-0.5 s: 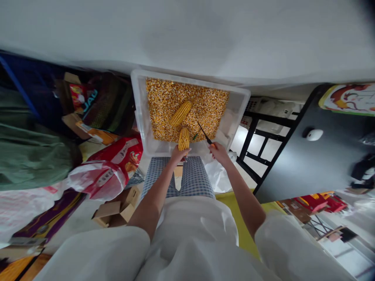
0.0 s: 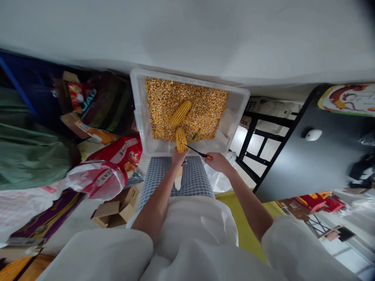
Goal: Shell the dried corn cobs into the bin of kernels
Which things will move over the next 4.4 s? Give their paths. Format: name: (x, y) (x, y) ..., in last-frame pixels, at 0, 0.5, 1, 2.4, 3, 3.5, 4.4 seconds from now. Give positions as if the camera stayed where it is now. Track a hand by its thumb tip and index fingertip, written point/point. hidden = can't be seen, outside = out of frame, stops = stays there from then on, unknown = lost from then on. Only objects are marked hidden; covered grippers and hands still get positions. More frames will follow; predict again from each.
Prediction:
orange-handled screwdriver: (199, 153) (198, 149) (199, 146) (194, 134) (195, 134) (196, 134) (197, 132)
right hand: (204, 158)/(205, 162) (204, 154)/(205, 155) (204, 150)/(206, 152) (195, 136)/(200, 135) (197, 135)/(203, 134) unknown

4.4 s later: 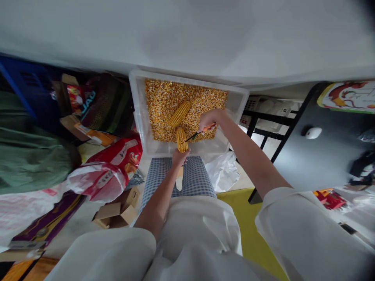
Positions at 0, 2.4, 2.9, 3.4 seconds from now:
orange-handled screwdriver: (197, 133) (193, 129) (195, 144) (190, 151)
right hand: (199, 132)/(205, 135) (187, 128)/(196, 128) (195, 148)/(198, 148) (193, 158)/(195, 158)

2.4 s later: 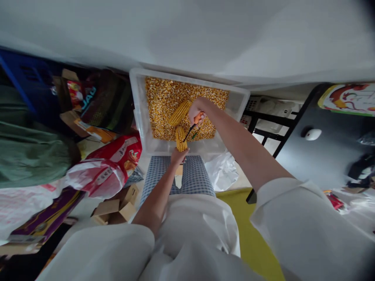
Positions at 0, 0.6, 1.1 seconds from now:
orange-handled screwdriver: (193, 127) (195, 143) (190, 149)
right hand: (188, 127)/(197, 127) (195, 147)/(198, 147) (193, 157)/(194, 157)

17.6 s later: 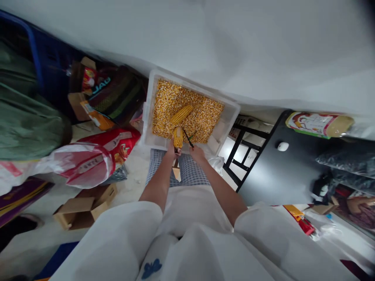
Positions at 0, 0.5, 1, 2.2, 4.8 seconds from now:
dried yellow corn cob: (178, 138) (179, 153) hidden hidden (184, 137)
orange-handled screwdriver: (189, 140) (216, 143) hidden (198, 152) (197, 141)
left hand: (172, 138)/(179, 145) (169, 156)/(169, 167) unknown
right hand: (191, 147)/(192, 149) (214, 150)/(208, 149) unknown

